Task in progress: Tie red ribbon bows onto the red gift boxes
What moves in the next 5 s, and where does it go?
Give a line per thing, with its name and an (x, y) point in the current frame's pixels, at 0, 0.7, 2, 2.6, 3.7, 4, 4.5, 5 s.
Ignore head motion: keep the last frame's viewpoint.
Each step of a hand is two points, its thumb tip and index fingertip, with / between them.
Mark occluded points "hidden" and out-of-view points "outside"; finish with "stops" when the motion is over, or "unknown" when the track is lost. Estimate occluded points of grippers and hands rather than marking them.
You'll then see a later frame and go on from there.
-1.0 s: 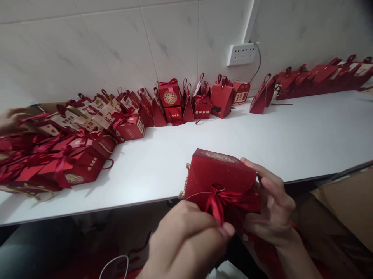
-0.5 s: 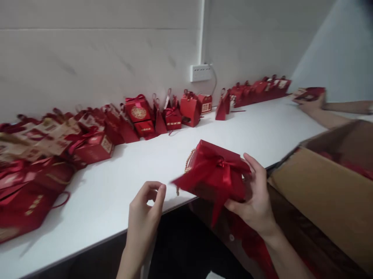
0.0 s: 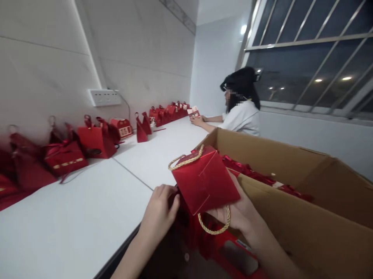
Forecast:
red gift box with bow, round emblem and gold rope handles: (205, 182) (293, 159) hidden hidden hidden hidden hidden hidden
red gift box with bow and red rope handles: hidden hidden hidden hidden (13, 273) outside (7, 272) (9, 271)
left hand: (175, 197)/(177, 196) (231, 177)/(236, 168) (186, 210)/(188, 196) unknown
right hand: (224, 169)/(205, 179) (300, 168)/(302, 148) (173, 151)/(177, 147) (13, 268)/(16, 274) (44, 204)/(58, 210) (22, 239)/(61, 226) (26, 226)/(59, 221) (29, 232)/(55, 223)

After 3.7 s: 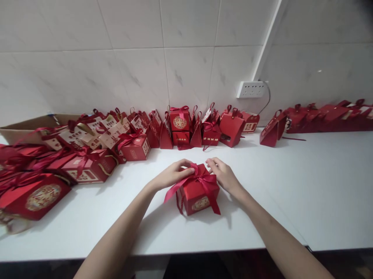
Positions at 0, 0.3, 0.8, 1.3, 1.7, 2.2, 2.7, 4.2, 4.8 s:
red gift box with bow and red rope handles: (197, 191) (193, 193) (197, 187) (198, 187) (198, 185) (196, 179) (195, 181) (191, 174) (191, 176)
left hand: (196, 170)/(196, 170) (188, 176)/(189, 169) (189, 180)/(184, 174) (194, 189)/(199, 171) (194, 183)/(198, 172) (193, 176)/(189, 163) (188, 169)/(186, 172) (184, 163)/(177, 174) (184, 163)/(178, 172)
right hand: (208, 159)/(207, 167) (203, 175)/(215, 182) (206, 170)/(217, 179) (206, 174)/(211, 176) (213, 186)/(228, 206) (219, 176)/(226, 194) (204, 162)/(208, 169) (203, 165)/(206, 175) (207, 194)/(203, 158)

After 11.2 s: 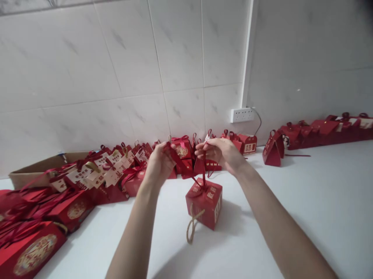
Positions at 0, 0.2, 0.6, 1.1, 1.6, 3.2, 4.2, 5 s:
red gift box with ribbon, cream lettering and gold rope handles: (205, 203) (202, 202) (194, 209) (197, 217) (195, 214) (191, 203) (191, 203) (194, 210)
left hand: (166, 145)/(168, 148) (179, 144)/(182, 134) (157, 145)/(154, 131) (189, 197)/(190, 198) (186, 195)/(189, 197) unknown
right hand: (208, 141)/(205, 148) (205, 140)/(191, 144) (205, 152)/(194, 140) (199, 198)/(200, 203) (199, 195)/(199, 200) unknown

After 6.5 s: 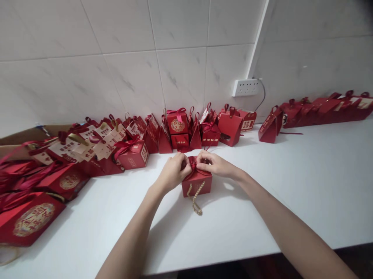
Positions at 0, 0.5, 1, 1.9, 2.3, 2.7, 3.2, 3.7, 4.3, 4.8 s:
red gift box with ribbon, cream lettering and gold rope handles: (196, 179) (197, 179) (195, 182) (197, 184) (201, 187) (203, 188) (202, 187) (200, 185) stops
left hand: (189, 165)/(187, 167) (192, 165)/(192, 166) (182, 154)/(180, 157) (189, 126)/(190, 129) (187, 111)/(192, 121) (202, 117)/(205, 133) (207, 134)/(206, 153) (186, 115)/(190, 136) (178, 111)/(179, 127) (182, 112)/(185, 129)
right hand: (195, 166)/(198, 167) (196, 164)/(197, 166) (212, 152)/(216, 155) (202, 136)/(192, 138) (204, 128)/(198, 130) (209, 112)/(202, 112) (193, 126)/(205, 113) (195, 119)/(194, 121) (199, 123)/(185, 136) (191, 137)/(192, 129)

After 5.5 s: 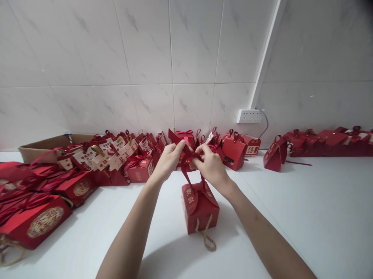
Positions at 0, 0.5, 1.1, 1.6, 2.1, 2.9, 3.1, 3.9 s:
left hand: (186, 139)/(190, 152) (184, 139)/(190, 146) (159, 187)/(156, 205) (161, 179)/(156, 180) (185, 191)/(176, 201) (185, 196)/(175, 203) (185, 197)/(174, 204) (188, 196)/(178, 201)
right hand: (194, 159)/(194, 155) (200, 148)/(199, 146) (243, 173)/(249, 169) (227, 182)/(228, 183) (212, 183)/(214, 196) (219, 198)/(223, 200) (221, 198)/(226, 199) (205, 192)/(201, 194)

